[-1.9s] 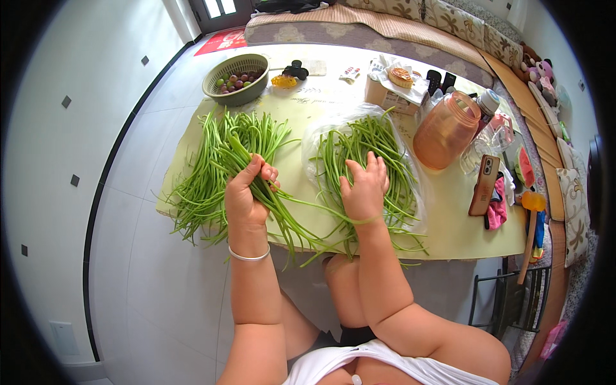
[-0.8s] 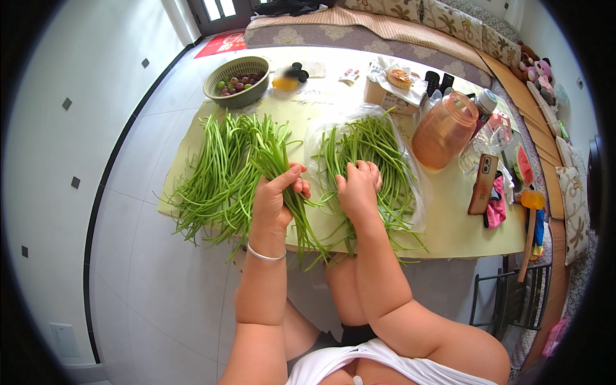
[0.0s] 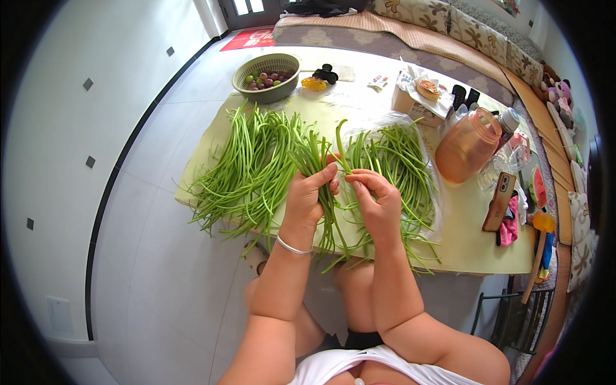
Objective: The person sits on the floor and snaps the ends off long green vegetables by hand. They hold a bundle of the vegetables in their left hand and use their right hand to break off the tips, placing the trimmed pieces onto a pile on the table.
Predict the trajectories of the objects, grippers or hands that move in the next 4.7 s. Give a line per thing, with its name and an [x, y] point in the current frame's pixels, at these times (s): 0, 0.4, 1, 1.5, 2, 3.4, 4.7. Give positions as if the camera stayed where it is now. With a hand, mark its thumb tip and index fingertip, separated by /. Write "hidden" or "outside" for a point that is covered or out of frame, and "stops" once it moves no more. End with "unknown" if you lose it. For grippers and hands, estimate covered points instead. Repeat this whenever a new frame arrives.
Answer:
bundle of long green stems: [321, 188] [319, 186] [266, 192] [253, 218] [305, 187] [297, 189] [279, 186]
single green stem: [346, 171] [338, 182] hidden hidden hidden hidden hidden
single green stem: hidden hidden hidden [369, 189] [356, 187] hidden hidden
left hand: [333, 166]/[334, 157] [325, 160]/[324, 157] [240, 153]/[247, 154] [214, 166]/[228, 162] [306, 158]/[310, 161] [293, 160]/[300, 156] [252, 151]/[257, 151]
right hand: [356, 184]/[351, 178] [348, 190]/[346, 182] [377, 175]/[379, 160] [367, 188]/[378, 190] [360, 198]/[364, 195] [355, 192]/[364, 187] [376, 184]/[375, 180]

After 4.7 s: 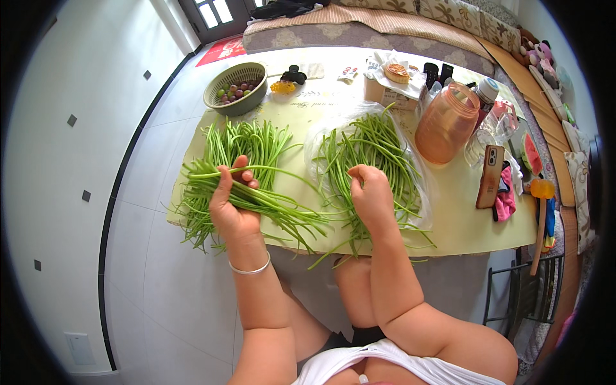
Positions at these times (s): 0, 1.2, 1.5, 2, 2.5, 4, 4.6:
bundle of long green stems: [252, 197] [290, 193] [297, 197] [282, 196] [291, 196] [285, 199] [232, 236]
left hand: [220, 168]/[226, 167] [297, 178]/[298, 165] [309, 178]/[306, 170] [281, 168]/[280, 165] [293, 173]/[293, 168] [270, 166]/[277, 164] [192, 191]/[208, 170]
right hand: [354, 179]/[353, 174] [335, 182]/[336, 171] [325, 192]/[319, 189] [352, 180]/[361, 176] [347, 185]/[356, 180] [320, 207]/[314, 202] [325, 194]/[324, 187]

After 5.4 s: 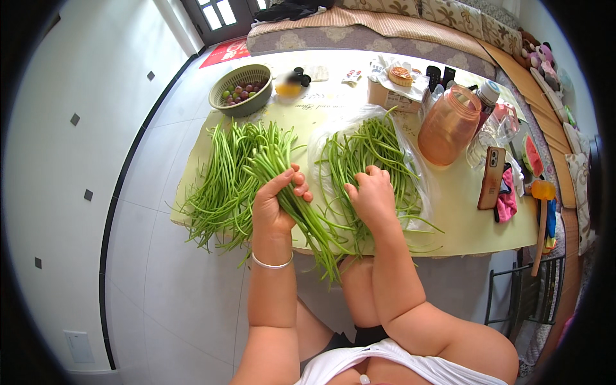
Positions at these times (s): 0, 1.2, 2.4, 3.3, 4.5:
bundle of long green stems: [292, 202] [289, 198] [303, 195] [298, 197] [309, 200]
single green stem: hidden hidden hidden [361, 159] [325, 167]
left hand: [286, 172]/[293, 166] [279, 170]/[288, 159] [295, 168]/[301, 169] [296, 173]/[299, 165] [311, 181]/[317, 169]
right hand: [349, 186]/[359, 182] [340, 188]/[338, 179] [326, 199]/[320, 191] [365, 172]/[363, 164] [346, 182]/[347, 158]

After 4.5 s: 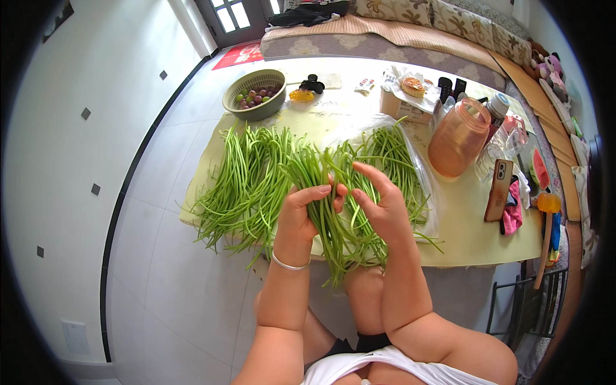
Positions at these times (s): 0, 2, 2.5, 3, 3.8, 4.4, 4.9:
bundle of long green stems: [320, 207] [260, 214] [293, 205] [311, 204] [291, 202] [261, 210] [291, 207]
single green stem: hidden hidden [356, 198] [364, 168] hidden hidden hidden
left hand: [323, 188]/[329, 177] [235, 183]/[242, 163] [283, 174]/[292, 165] [311, 181]/[311, 166] [280, 177]/[275, 165] [226, 186]/[225, 178] [281, 182]/[286, 168]
right hand: [357, 191]/[359, 167] [350, 205]/[358, 201] [358, 200]/[360, 199] [361, 182]/[362, 179] [343, 220]/[343, 210] [378, 182]/[388, 173] [380, 181]/[392, 173]

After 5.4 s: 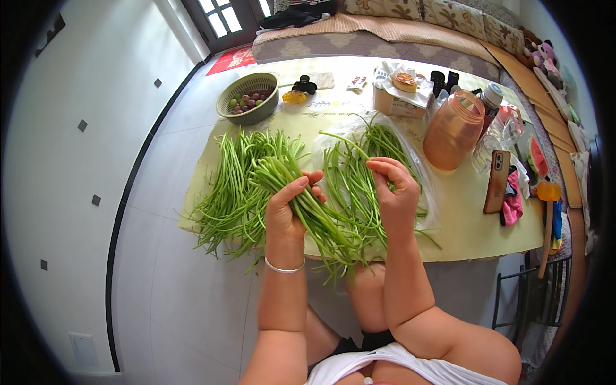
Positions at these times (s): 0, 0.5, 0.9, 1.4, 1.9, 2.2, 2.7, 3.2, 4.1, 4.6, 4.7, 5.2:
bundle of long green stems: [304, 204] [312, 203] [292, 207] [286, 210] [303, 210] [310, 211] [313, 207] [319, 203] [327, 210] [317, 207] stops
single green stem: [364, 156] [322, 186] hidden hidden hidden hidden hidden hidden hidden hidden hidden hidden
thick green stem: hidden hidden hidden hidden [384, 175] [373, 184] [373, 162] [336, 188] [340, 184] [330, 190] stops
left hand: [299, 181]/[303, 175] [307, 180]/[312, 171] [276, 177]/[279, 172] [271, 182]/[276, 177] [296, 183]/[301, 178] [304, 186]/[310, 172] [312, 185]/[316, 173] [315, 177]/[319, 171] [330, 189]/[331, 180] [309, 182]/[313, 174] [317, 185]/[318, 176] [315, 180]/[316, 174]
right hand: [377, 173]/[372, 166] [338, 196]/[331, 193] [368, 177]/[370, 164] [386, 176]/[398, 161] [392, 178]/[396, 168] [382, 185]/[381, 179] [382, 170]/[382, 166] [345, 202]/[345, 189] [345, 193]/[346, 190] [339, 201]/[342, 195] stops

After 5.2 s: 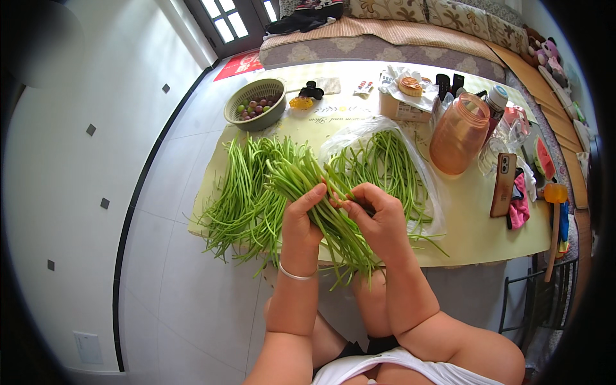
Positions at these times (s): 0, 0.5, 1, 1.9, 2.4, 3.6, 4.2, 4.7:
bundle of long green stems: [324, 214] [321, 213] [319, 210] [322, 213] [315, 208] [190, 139] [257, 186] [257, 189]
left hand: [320, 186]/[322, 180] [318, 189]/[313, 177] [311, 183]/[307, 177] [320, 189]/[320, 181] [304, 190]/[302, 176] [208, 118]/[205, 122] [282, 162]/[251, 138] [346, 203]/[347, 197]
right hand: [347, 205]/[352, 201] [348, 201]/[351, 202] [345, 208]/[345, 193] [339, 210]/[338, 203] [328, 233]/[328, 190] [376, 174]/[372, 172] [380, 179]/[385, 172] [366, 185]/[368, 180]

